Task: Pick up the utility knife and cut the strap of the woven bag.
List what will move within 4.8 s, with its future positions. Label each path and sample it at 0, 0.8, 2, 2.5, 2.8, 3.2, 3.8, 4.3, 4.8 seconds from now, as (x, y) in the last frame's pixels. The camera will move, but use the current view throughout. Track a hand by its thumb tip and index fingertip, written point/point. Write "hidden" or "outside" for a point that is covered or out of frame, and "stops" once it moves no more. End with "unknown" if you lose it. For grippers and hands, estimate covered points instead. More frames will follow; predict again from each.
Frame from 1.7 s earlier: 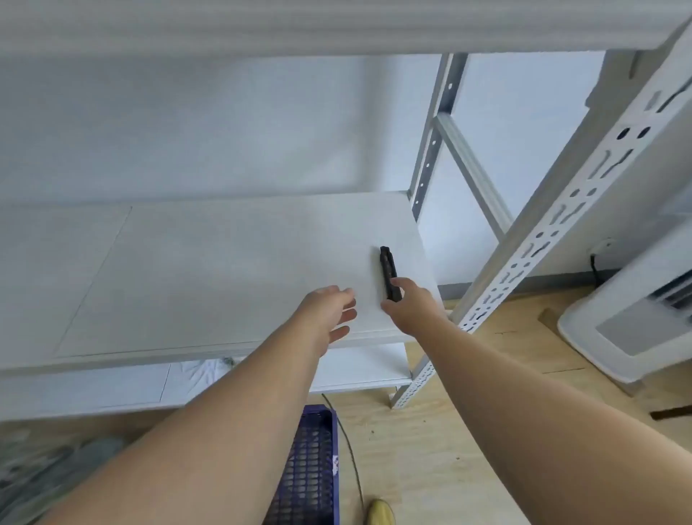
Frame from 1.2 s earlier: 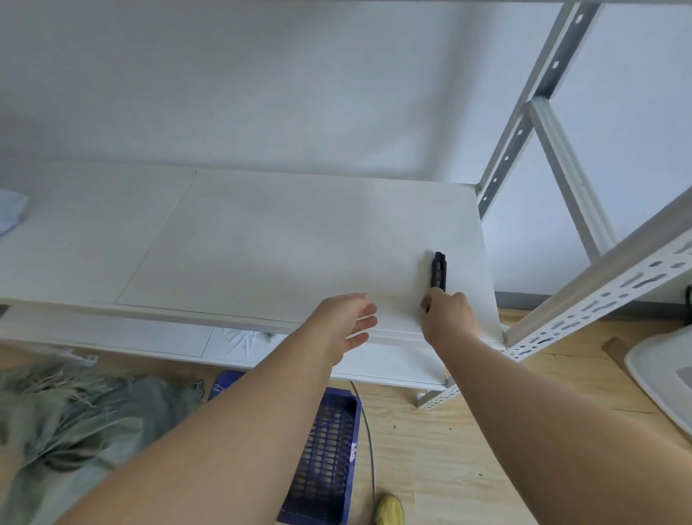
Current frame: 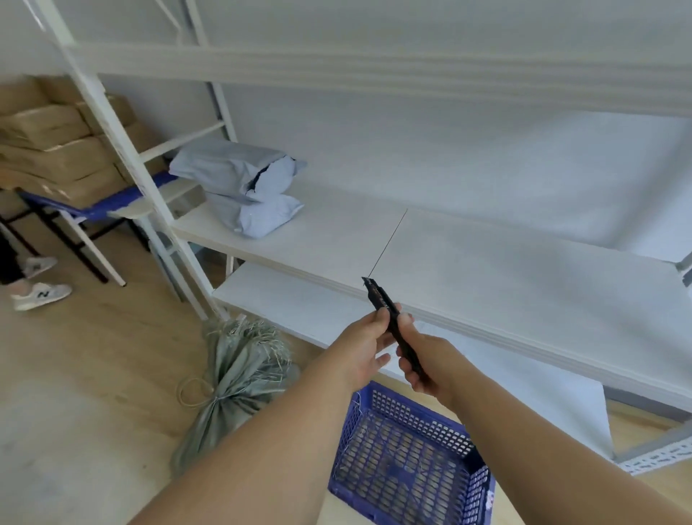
black utility knife: (396, 328) (297, 411) (246, 408) (250, 375) (281, 376) (277, 383) (279, 382) (270, 362) (287, 377)
green woven bag: (232, 390) (232, 390) (248, 414) (270, 405) (283, 406) (284, 411) (287, 413) (274, 381) (282, 394)
left hand: (386, 310)/(405, 310) (294, 400)/(306, 400) (220, 401)/(208, 392) (254, 385)/(252, 384) (266, 399)/(267, 392) (263, 404)/(263, 394) (271, 402)/(262, 397) (255, 381)/(251, 364) (275, 394)/(276, 378)
right hand: (400, 311)/(394, 353) (296, 400)/(288, 425) (246, 421)/(247, 413) (249, 387)/(252, 378) (277, 387)/(284, 380) (270, 395)/(283, 384) (272, 393)/(279, 389) (258, 370)/(263, 370) (278, 382)/(280, 379)

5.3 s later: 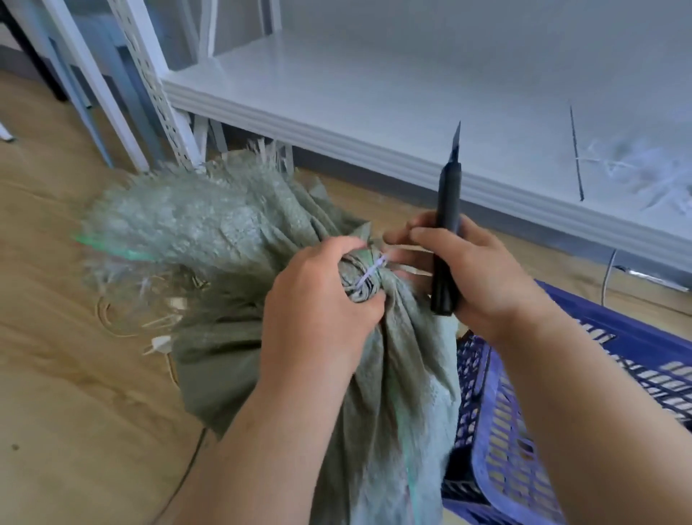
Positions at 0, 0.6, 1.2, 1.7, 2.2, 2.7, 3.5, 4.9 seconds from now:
black utility knife: (447, 229) (405, 269) (399, 278) (412, 279) (427, 278) (415, 368) (425, 365) (422, 327)
green woven bag: (341, 330) (344, 348) (338, 358) (343, 363) (345, 362) (334, 360) (335, 354) (338, 350)
white zip tie strap: (370, 272) (354, 280) (354, 295) (372, 287) (376, 275) (369, 268) (370, 267) (378, 255)
left hand: (379, 285)/(366, 236) (367, 294)/(364, 245) (375, 297)/(358, 280) (374, 289)/(376, 277) (364, 278)/(365, 272) (349, 274)/(354, 267) (351, 271)/(352, 267) (365, 269)/(366, 266)
right hand: (408, 231)/(414, 222) (367, 272)/(370, 264) (361, 288)/(370, 289) (376, 281)/(383, 287) (389, 267)/(391, 268) (394, 305)/(366, 324) (393, 309)/(370, 332) (399, 288)/(410, 332)

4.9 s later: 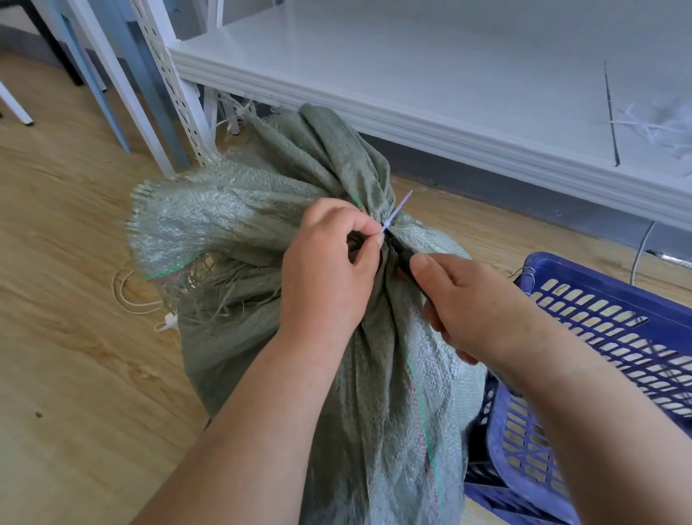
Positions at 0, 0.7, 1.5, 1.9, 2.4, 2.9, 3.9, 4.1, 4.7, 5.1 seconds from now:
black utility knife: (436, 294) (446, 306) (447, 303) (452, 309) (436, 283) (441, 283) (443, 292) (446, 293) (464, 261) (422, 216)
green woven bag: (346, 319) (343, 320) (341, 323) (342, 321) (340, 309) (343, 304) (341, 308) (347, 309) (339, 312) (346, 306)
left hand: (376, 234)/(377, 231) (372, 224)/(374, 227) (374, 223)/(376, 228) (370, 221)/(374, 226) (364, 220)/(369, 224) (366, 215)/(372, 219) (364, 214)/(371, 220) (371, 220)/(379, 226) (360, 211)/(365, 215) (348, 218)/(354, 216)
right hand: (412, 254)/(423, 300) (411, 254)/(426, 303) (411, 250)/(429, 299) (415, 254)/(429, 300) (407, 243)/(421, 288) (410, 242)/(423, 289) (406, 244)/(424, 291) (411, 242)/(417, 289) (431, 195)/(415, 233) (407, 225)/(392, 217)

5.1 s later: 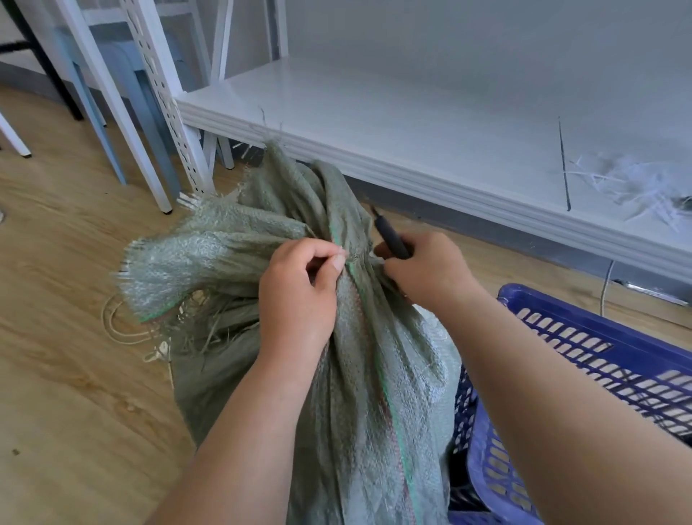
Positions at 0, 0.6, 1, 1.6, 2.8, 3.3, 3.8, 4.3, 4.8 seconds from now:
black utility knife: (402, 254) (389, 290) (385, 270) (368, 261) (402, 259) (416, 265) (400, 253) (374, 250) (416, 236)
green woven bag: (335, 336) (324, 337) (328, 331) (326, 328) (337, 327) (346, 322) (342, 318) (342, 327) (353, 337)
white zip tie strap: hidden hidden hidden hidden (378, 237) (393, 243) (369, 229) (304, 237) (279, 217)
left hand: (337, 256)/(342, 255) (341, 258)/(348, 254) (327, 254)/(332, 252) (328, 232)/(336, 227) (354, 258)/(353, 240) (349, 268)/(354, 249) (349, 247)/(344, 245) (319, 243)/(332, 248) (298, 219)/(310, 230)
right hand: (389, 262)/(376, 255) (358, 288)/(356, 292) (356, 265)/(355, 257) (326, 263)/(327, 250) (363, 237)/(367, 246) (379, 240)/(384, 251) (355, 233)/(359, 245) (324, 263)/(337, 236) (377, 215)/(383, 218)

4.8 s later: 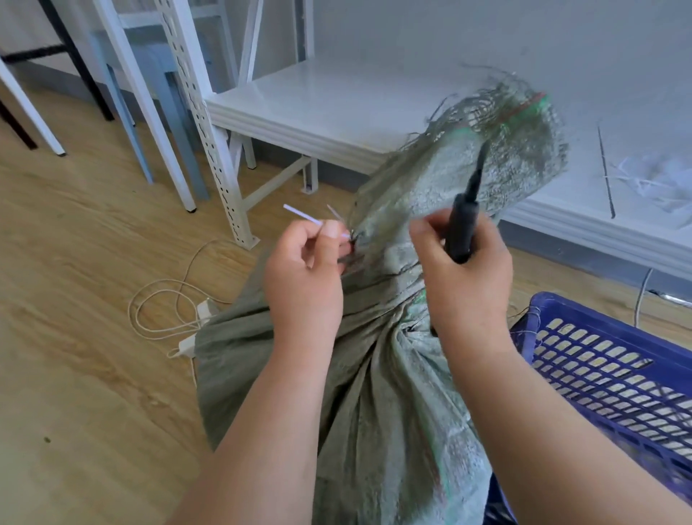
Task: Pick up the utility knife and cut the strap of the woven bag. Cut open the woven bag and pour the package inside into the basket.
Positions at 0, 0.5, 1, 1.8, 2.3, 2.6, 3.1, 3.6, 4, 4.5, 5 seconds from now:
black utility knife: (456, 244) (437, 270) (623, 269) outside outside (648, 257) (534, 268) (474, 243) (454, 232) (430, 224) (568, 262)
green woven bag: (373, 341) (323, 330) (323, 330) (323, 330) (323, 330) (323, 330) (323, 330) (323, 330) (323, 330) (362, 348) (373, 373)
white zip tie strap: (314, 221) (321, 219) (571, 231) outside hidden hidden hidden hidden hidden hidden hidden
left hand: (333, 223)/(343, 234) (329, 215)/(345, 224) (546, 237)/(552, 217) outside (628, 144)/(642, 149) (480, 137)/(479, 140) (524, 204)/(496, 195) (467, 300)/(493, 305) (443, 290)/(469, 294) (378, 262)/(395, 242) (320, 329)/(245, 273)
right hand: (415, 220)/(422, 223) (406, 246)/(399, 237) (560, 235)/(571, 239) outside outside (614, 220)/(602, 209) (536, 213)/(500, 235) (471, 241)/(443, 234) (444, 255)/(419, 217) (445, 259)/(413, 200) (539, 259)/(535, 255)

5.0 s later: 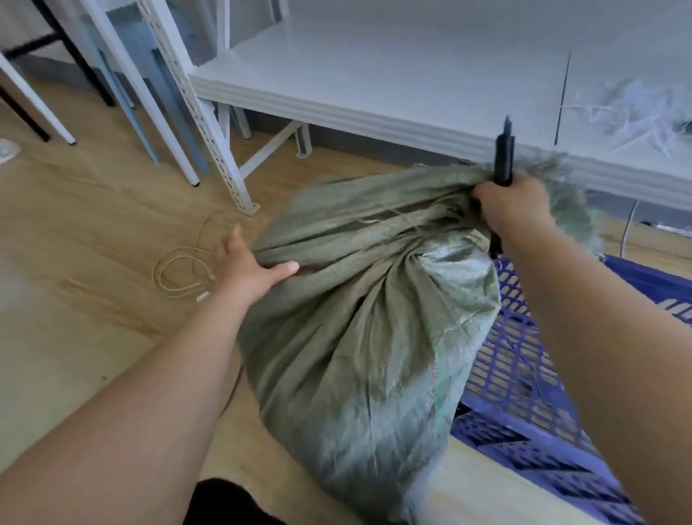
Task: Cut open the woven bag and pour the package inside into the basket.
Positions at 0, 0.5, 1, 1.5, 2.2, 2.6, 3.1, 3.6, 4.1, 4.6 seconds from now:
black utility knife: (502, 189) (575, 289) (528, 261) (608, 271) (617, 294) (614, 257) (591, 213) (685, 320) (570, 346) (569, 300)
green woven bag: (373, 319) (376, 318) (360, 306) (364, 313) (372, 317) (362, 309) (349, 303) (348, 291) (331, 293) (336, 288)
left hand: (298, 266)/(234, 226) (311, 219)/(302, 214) (318, 196)/(309, 194) (319, 200)/(323, 206) (520, 294)/(525, 235) (504, 292)/(521, 297) (470, 298)/(512, 234) (502, 299)/(535, 306) (501, 299)/(526, 295) (530, 300)/(521, 259)
right hand: (474, 189)/(477, 186) (548, 279)/(568, 275) (479, 269)/(507, 271) (545, 263)/(576, 272) (549, 277)/(561, 288) (571, 258)/(592, 275) (555, 208)/(572, 206) (677, 343)/(683, 347) (532, 331)/(535, 343) (541, 308)/(550, 301)

